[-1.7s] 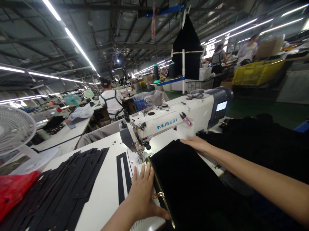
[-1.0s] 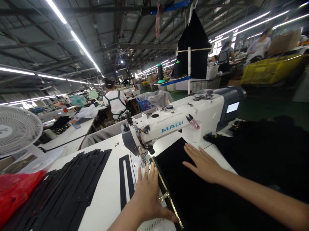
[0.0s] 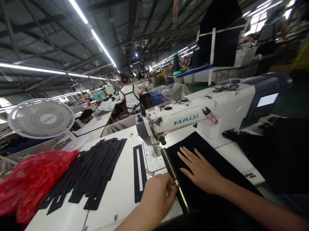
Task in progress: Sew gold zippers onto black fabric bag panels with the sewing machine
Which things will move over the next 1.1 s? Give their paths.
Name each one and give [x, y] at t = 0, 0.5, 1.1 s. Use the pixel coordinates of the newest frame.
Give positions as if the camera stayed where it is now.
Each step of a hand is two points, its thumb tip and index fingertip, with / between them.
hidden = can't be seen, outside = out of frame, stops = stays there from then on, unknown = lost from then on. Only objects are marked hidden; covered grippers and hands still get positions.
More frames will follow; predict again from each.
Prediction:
black fabric panel with gold zipper: [205, 175] [199, 171] [200, 178]
black slotted zipper trim strip: [140, 172] [140, 181] [145, 197]
left hand: [173, 192]/[176, 194] [147, 208]/[148, 187] [143, 193]/[148, 174]
right hand: [181, 169]/[178, 154] [165, 165]/[161, 153] [172, 166]/[167, 155]

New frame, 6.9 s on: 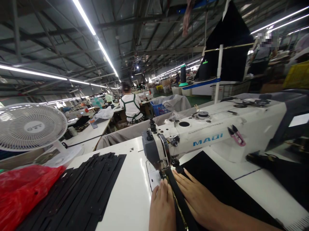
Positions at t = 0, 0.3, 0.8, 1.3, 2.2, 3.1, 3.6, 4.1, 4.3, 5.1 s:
black fabric panel with gold zipper: [215, 196] [215, 198] [216, 203] [219, 203] [203, 177] [204, 176] [201, 177] [204, 179] [203, 179] [194, 169]
black slotted zipper trim strip: [179, 204] [179, 205] [180, 208] [177, 205] [168, 178] [164, 177] [169, 180] [170, 183] [170, 181] [166, 174]
left hand: [166, 197]/[171, 186] [167, 198]/[172, 185] [166, 194]/[173, 185] [172, 223]/[180, 213] [160, 194]/[171, 185] [174, 215]/[178, 200] [177, 217]/[179, 213] [166, 213]/[174, 200] [169, 208]/[177, 201] [165, 192]/[171, 190]
right hand: [180, 198]/[166, 181] [179, 197]/[166, 179] [176, 190]/[164, 175] unknown

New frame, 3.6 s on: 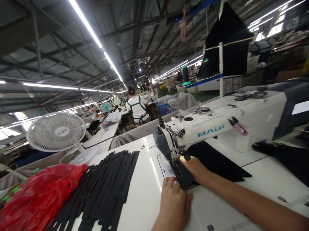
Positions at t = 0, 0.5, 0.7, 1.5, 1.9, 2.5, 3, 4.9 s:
black fabric panel with gold zipper: [209, 164] [211, 165] [210, 165] [202, 157] [200, 155] [197, 154] [197, 154] hidden
black slotted zipper trim strip: [180, 169] [181, 171] [181, 169] [176, 163] [177, 163] [175, 164] [175, 165] hidden
left hand: [189, 196]/[190, 193] [179, 193]/[185, 183] [181, 189]/[188, 184] [176, 177]/[181, 176] [176, 173]/[179, 172] [174, 169]/[177, 170] [171, 168]/[176, 169] unknown
right hand: [181, 167]/[181, 169] [188, 170]/[184, 170] [196, 183]/[185, 176] [191, 176]/[181, 172] [183, 175]/[176, 171] [184, 168]/[174, 169] [181, 166]/[174, 170] unknown

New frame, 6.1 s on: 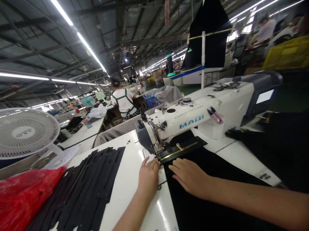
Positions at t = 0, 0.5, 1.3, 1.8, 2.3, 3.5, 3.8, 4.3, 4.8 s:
black fabric panel with gold zipper: [196, 164] [193, 162] [196, 165] [198, 166] [193, 161] [190, 160] [190, 159] [192, 160] [196, 173]
black slotted zipper trim strip: [181, 150] [181, 151] [184, 149] [183, 150] [184, 150] [182, 148] [181, 148] [182, 147] [174, 168]
left hand: [156, 166]/[162, 163] [158, 167]/[164, 164] [158, 165]/[162, 163] [156, 160]/[159, 161] [158, 163]/[162, 163] [157, 162]/[160, 162] [156, 164]/[159, 163] [157, 161]/[160, 162] [158, 174]/[164, 172]
right hand: [174, 174]/[172, 171] [167, 169]/[168, 171] [168, 162]/[163, 162] [166, 156]/[165, 159] [168, 161]/[162, 162] [165, 158]/[162, 161] [164, 158]/[162, 162] [164, 158]/[163, 161] [185, 203]/[176, 174]

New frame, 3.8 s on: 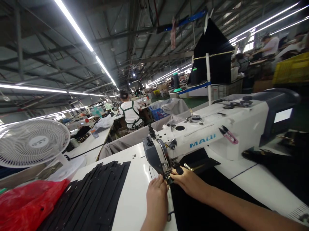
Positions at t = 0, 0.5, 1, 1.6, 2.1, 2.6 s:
black fabric panel with gold zipper: [204, 183] [206, 184] [213, 202] [207, 225] [212, 183] [217, 206]
black slotted zipper trim strip: [193, 169] [193, 168] [187, 193] [203, 208] [180, 188] [179, 206]
left hand: [165, 185]/[169, 184] [166, 182]/[169, 183] [168, 199]/[174, 197] [206, 223]/[206, 215] [177, 189]/[172, 195] [175, 222]/[183, 212]
right hand: [173, 179]/[171, 183] [174, 179]/[173, 182] outside/[189, 201] [213, 211]/[228, 230] outside [198, 166]/[194, 162]

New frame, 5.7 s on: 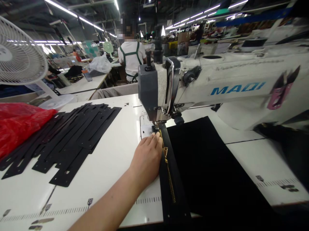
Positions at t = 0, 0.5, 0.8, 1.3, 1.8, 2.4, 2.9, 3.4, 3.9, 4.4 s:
black fabric panel with gold zipper: [205, 170] [205, 170] [208, 171] [202, 169] [199, 167] [202, 163] [201, 164] [201, 157] [211, 161] [207, 151]
black slotted zipper trim strip: [170, 173] [170, 173] [168, 170] [164, 163] [164, 163] [166, 166] [166, 168] [164, 157] [164, 158] [162, 145]
left hand: [158, 151]/[164, 139] [157, 152]/[163, 139] [158, 152]/[164, 139] [152, 150]/[158, 142] [154, 152]/[162, 142] [150, 148]/[162, 142] [154, 148]/[163, 144] [156, 154]/[166, 148] [154, 164]/[165, 158] [155, 154]/[164, 151]

